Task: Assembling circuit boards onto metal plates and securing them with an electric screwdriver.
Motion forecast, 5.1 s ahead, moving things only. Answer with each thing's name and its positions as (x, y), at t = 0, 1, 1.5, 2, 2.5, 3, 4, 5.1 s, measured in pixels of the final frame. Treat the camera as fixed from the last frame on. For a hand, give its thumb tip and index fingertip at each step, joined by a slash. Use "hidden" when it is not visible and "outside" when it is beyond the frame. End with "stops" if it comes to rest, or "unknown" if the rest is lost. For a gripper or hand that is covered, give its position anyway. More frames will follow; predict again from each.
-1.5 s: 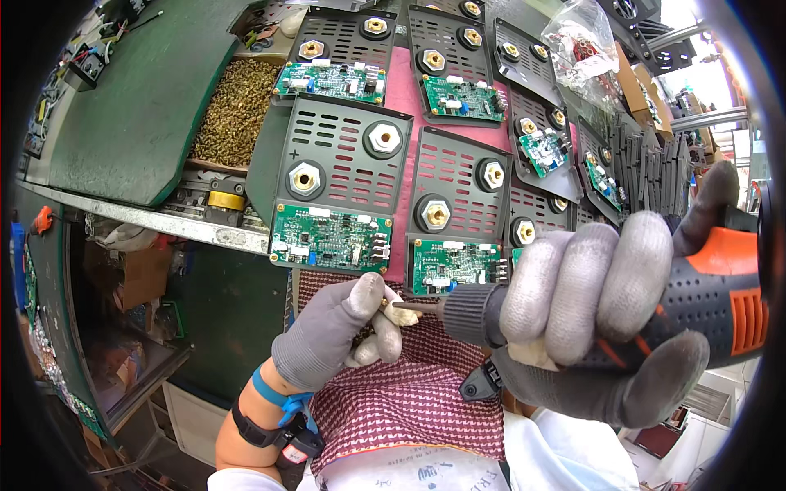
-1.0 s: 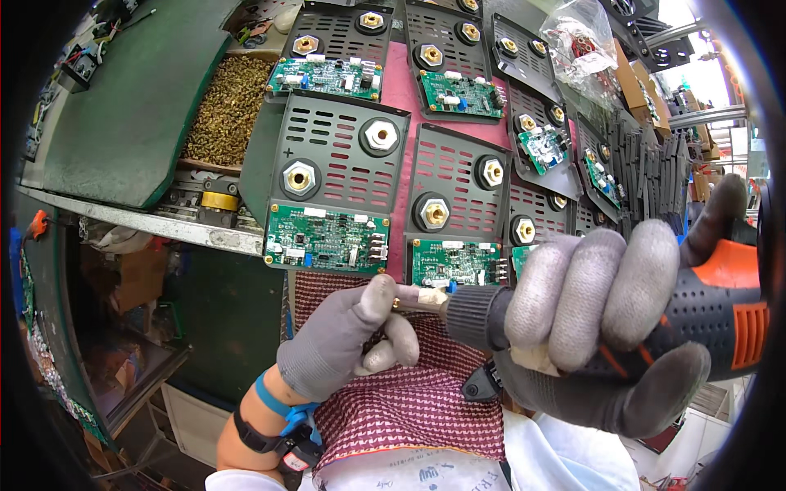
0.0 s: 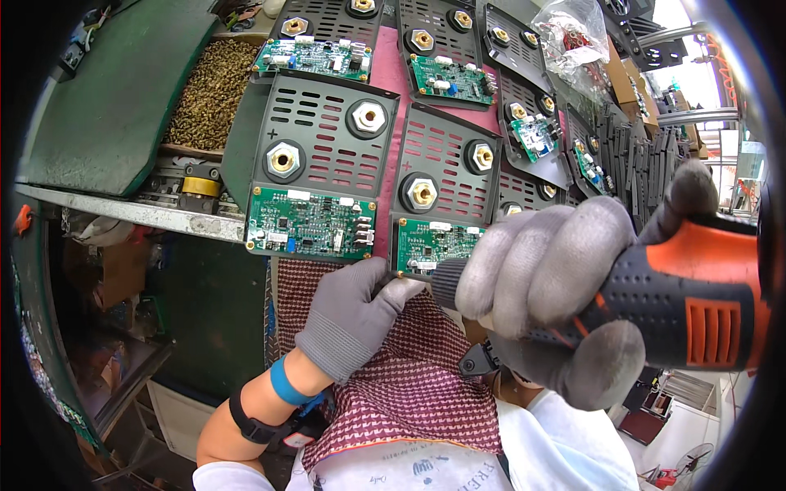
orange and black electric screwdriver: (632, 292) (707, 285) (714, 282) (715, 303) (698, 283) (665, 267) (674, 265) (713, 284)
left hand: (423, 281)/(404, 284) (494, 247)/(492, 295) (495, 251)/(494, 286) (471, 247)/(487, 287) (473, 298)/(452, 318) (469, 270)/(464, 297) (470, 264)/(468, 293) (573, 226)/(546, 270)
right hand: (634, 362)/(683, 95) (747, 318)/(740, 185) (746, 315)/(739, 187) (728, 379)/(758, 213) (697, 279)/(677, 206) (640, 263)/(606, 248) (689, 291)/(660, 267) (735, 301)/(710, 292)

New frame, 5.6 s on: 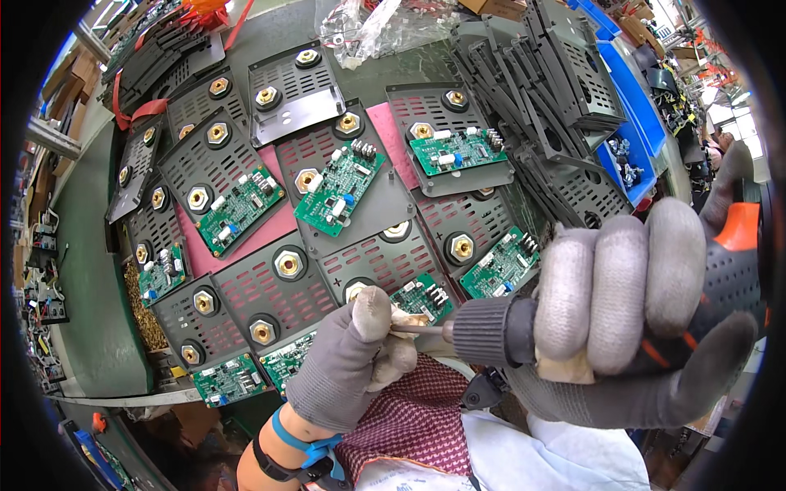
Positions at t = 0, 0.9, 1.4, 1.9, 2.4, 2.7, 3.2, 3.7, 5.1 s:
orange and black electric screwdriver: (651, 301) (647, 252) (606, 200) (584, 210) (565, 217) (570, 263) (596, 272) (573, 335) (593, 379)
green circuit board: (415, 303) (415, 303) (416, 325) (423, 332) (422, 322) (424, 318) (423, 318) (403, 330) (403, 330)
small brass screw: hidden (431, 295) (451, 271) (447, 277) (442, 280) stops
left hand: (375, 291)/(414, 333) (426, 353)/(404, 331) (413, 366)/(392, 301) (420, 372)/(398, 311) (415, 364)/(397, 302) (415, 361)/(398, 307) (423, 359)/(399, 304) (303, 376)/(318, 344) (363, 356)/(406, 365)
right hand: (734, 336)/(657, 325) (718, 251)/(654, 261) (646, 178)/(601, 174) (623, 183)/(584, 180) (596, 203)/(561, 200) (582, 249)/(550, 240) (653, 274)/(611, 256) (658, 358)/(594, 336) (695, 372)/(622, 373)

